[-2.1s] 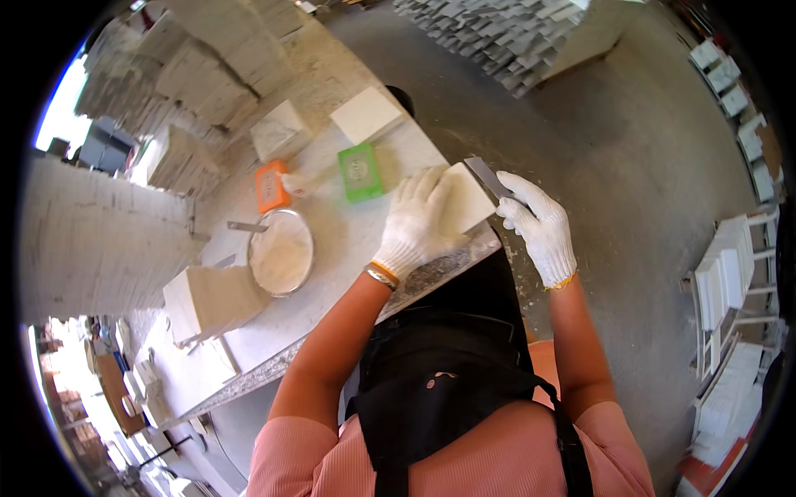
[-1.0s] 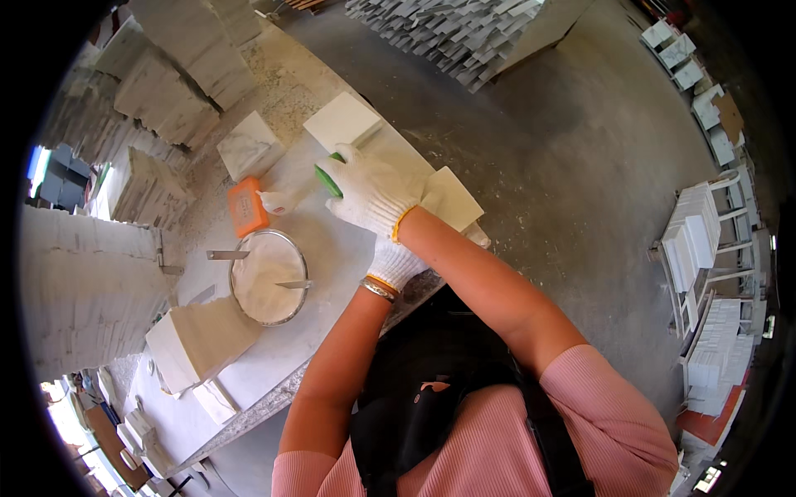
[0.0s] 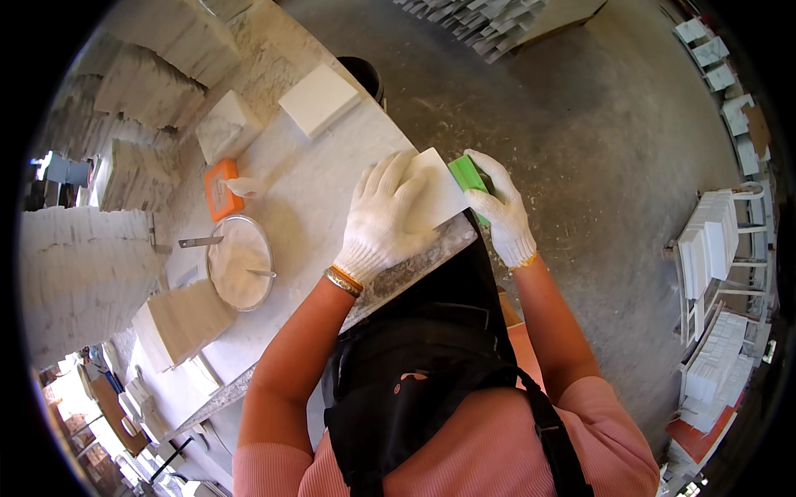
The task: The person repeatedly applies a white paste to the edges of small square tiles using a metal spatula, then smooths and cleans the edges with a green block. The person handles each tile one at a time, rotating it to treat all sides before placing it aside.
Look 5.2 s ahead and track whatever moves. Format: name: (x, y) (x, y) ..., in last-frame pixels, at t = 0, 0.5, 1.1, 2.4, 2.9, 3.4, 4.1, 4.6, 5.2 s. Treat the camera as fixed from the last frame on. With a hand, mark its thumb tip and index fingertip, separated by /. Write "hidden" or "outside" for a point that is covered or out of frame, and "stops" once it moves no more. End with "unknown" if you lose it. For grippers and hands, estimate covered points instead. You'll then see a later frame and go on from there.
small white square tile: (433, 190) (432, 191) (430, 191) (429, 191) (429, 191) (421, 208) (429, 210) (435, 211) (438, 209)
green sanding block: (471, 185) (464, 171) (475, 195) (465, 180) (461, 174) (498, 188) (476, 182) (471, 193) (472, 174)
left hand: (427, 230)/(423, 174) (426, 230)/(425, 172) (426, 229)/(426, 172) (427, 227)/(426, 171) (430, 226)/(423, 172) (429, 254)/(404, 193) unknown
right hand: (468, 194)/(468, 158) (462, 187)/(466, 151) (474, 200)/(476, 161) (463, 197)/(465, 155) (463, 182)/(458, 154) (513, 184)/(505, 156) (471, 184)/(483, 152) (467, 193)/(484, 156) (473, 174)/(478, 151)

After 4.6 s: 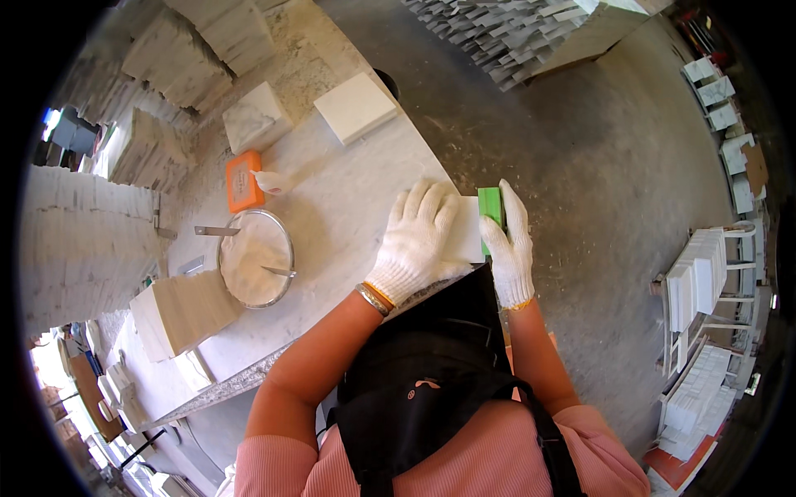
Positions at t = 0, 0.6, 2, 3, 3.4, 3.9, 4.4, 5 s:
small white square tile: (456, 230) (459, 229) (459, 227) (460, 226) (460, 226) (460, 225) (458, 225) (469, 201)
green sanding block: (490, 216) (491, 199) (490, 205) (483, 201) (493, 205) (486, 195) (492, 197) (363, 211)
left hand: (461, 265)/(457, 197) (459, 264)/(454, 197) (461, 261)/(453, 193) (461, 259)/(453, 194) (461, 259)/(455, 193) (461, 257)/(453, 192) (464, 259)/(454, 191) (458, 247)/(444, 219)
right hand: (488, 216)/(505, 183) (494, 199)/(498, 178) (486, 209)/(499, 177) (477, 208)/(498, 174) (494, 202)/(497, 178) (487, 196)/(493, 173) (496, 193)/(500, 173) (372, 195)/(375, 147)

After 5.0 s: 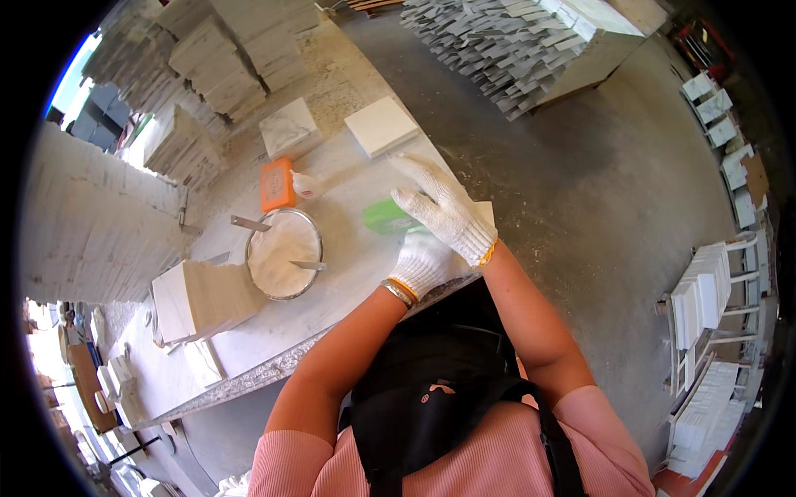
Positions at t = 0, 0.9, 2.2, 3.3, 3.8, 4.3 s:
small white square tile: (481, 214) (471, 246) (401, 286) (322, 322) (393, 271) (463, 223)
green sanding block: (388, 216) (388, 184) stops
flat metal spatula blade: (308, 265) (308, 265) (308, 265) (309, 260) (473, 190) (505, 214)
left hand: (472, 254)/(458, 230) (467, 261)/(454, 226) (388, 291)/(394, 268) (308, 327)/(313, 308) (387, 275)/(391, 259) (461, 211)/(455, 184)
right hand: (400, 197)/(402, 159) (485, 244)/(501, 201) (468, 221)/(479, 187) (321, 262)/(321, 245) (496, 211)/(491, 192) (524, 233)/(517, 216)

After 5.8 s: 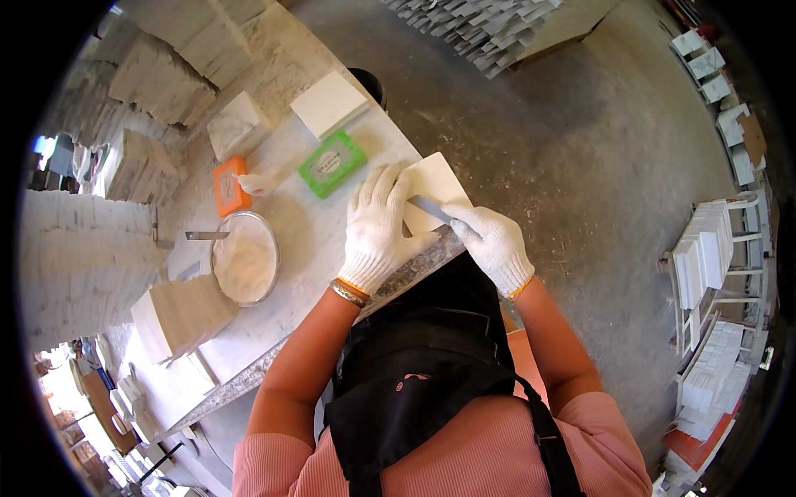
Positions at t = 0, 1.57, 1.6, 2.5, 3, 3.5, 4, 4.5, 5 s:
small white square tile: (433, 193) (404, 206) (405, 207) (407, 199) (407, 206) stops
flat metal spatula blade: (432, 209) (401, 191) (398, 193) (399, 216) (402, 204) (403, 197) (399, 203) (422, 183) (412, 195)
left hand: (427, 237)/(410, 172) (406, 212)/(392, 185) (405, 210)/(393, 188) (393, 210)/(396, 194) (408, 212)/(396, 197) stops
right hand: (461, 223)/(452, 209) (440, 199)/(428, 182) (439, 197)/(426, 181) (444, 208)/(426, 196) (450, 211)/(436, 194) (448, 212)/(438, 191) (449, 203)/(433, 186) (467, 194)/(457, 170) (458, 213)/(450, 193)

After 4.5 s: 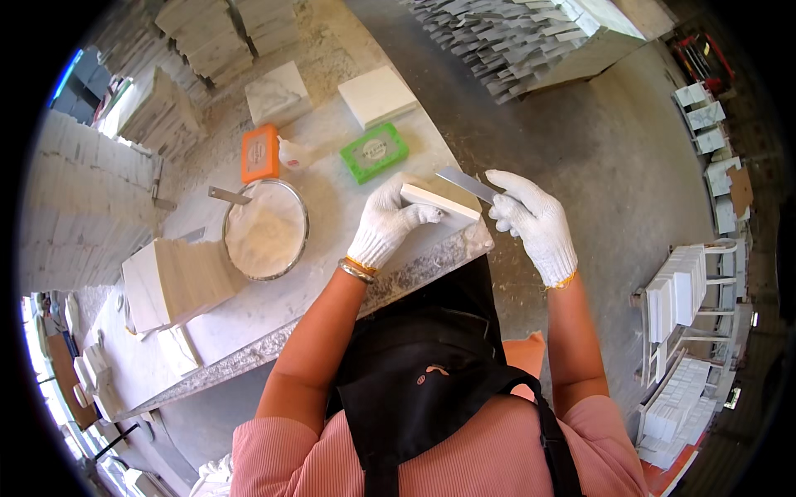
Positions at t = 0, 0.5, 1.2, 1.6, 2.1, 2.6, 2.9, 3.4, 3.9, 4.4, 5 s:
small white square tile: (440, 204) (439, 205) (441, 210) (439, 205) (440, 205) (441, 205) (440, 204) (441, 204) (443, 197) (460, 226) (457, 211)
flat metal spatula blade: (468, 184) (459, 192) (449, 202) (447, 207) (456, 189) (468, 187) (470, 187) (481, 191) (518, 183) (499, 246) (458, 220)
left hand: (440, 213)/(430, 194) (440, 213)/(430, 194) (441, 215)/(430, 195) (440, 214)/(431, 195) (442, 213)/(431, 192) (442, 211)/(431, 193) (441, 212)/(431, 194) (441, 213)/(432, 193) (446, 186)/(435, 174) (475, 197)/(473, 204) (416, 198)/(431, 188)
right hand: (501, 202)/(492, 179) (492, 217)/(486, 198) (486, 211)/(476, 197) (484, 210)/(470, 198) (485, 214)/(481, 198) (489, 218)/(486, 197) (485, 221)/(484, 197) (498, 223)/(496, 201) (524, 218)/(520, 202) (492, 260)/(495, 248) (460, 237)/(466, 226)

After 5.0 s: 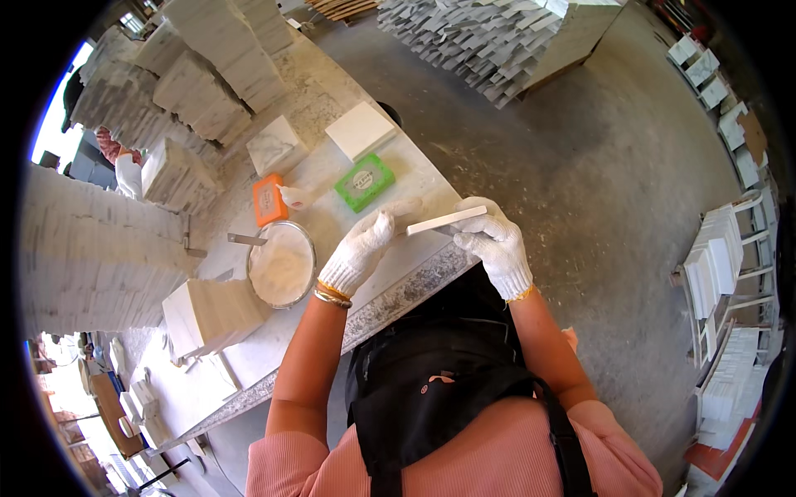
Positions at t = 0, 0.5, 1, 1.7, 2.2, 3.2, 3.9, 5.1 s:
small white square tile: (446, 221) (429, 218) (434, 219) (436, 220) (431, 221) (435, 221) stops
flat metal spatula blade: (449, 230) (466, 208) (417, 223) (431, 223) (441, 234) (438, 210) (454, 200) (438, 215)
left hand: (399, 216)/(421, 205) (429, 229)/(427, 215) (432, 230)/(427, 213) (426, 226)/(431, 214) (427, 229)/(429, 216) (430, 227)/(428, 214) stops
right hand: (454, 245)/(457, 234) (482, 224)/(480, 219) (448, 203)/(432, 199) (457, 207)/(436, 208) (468, 211)/(451, 215) (474, 218)/(458, 204) (485, 214)/(474, 197) (470, 224)/(459, 210)

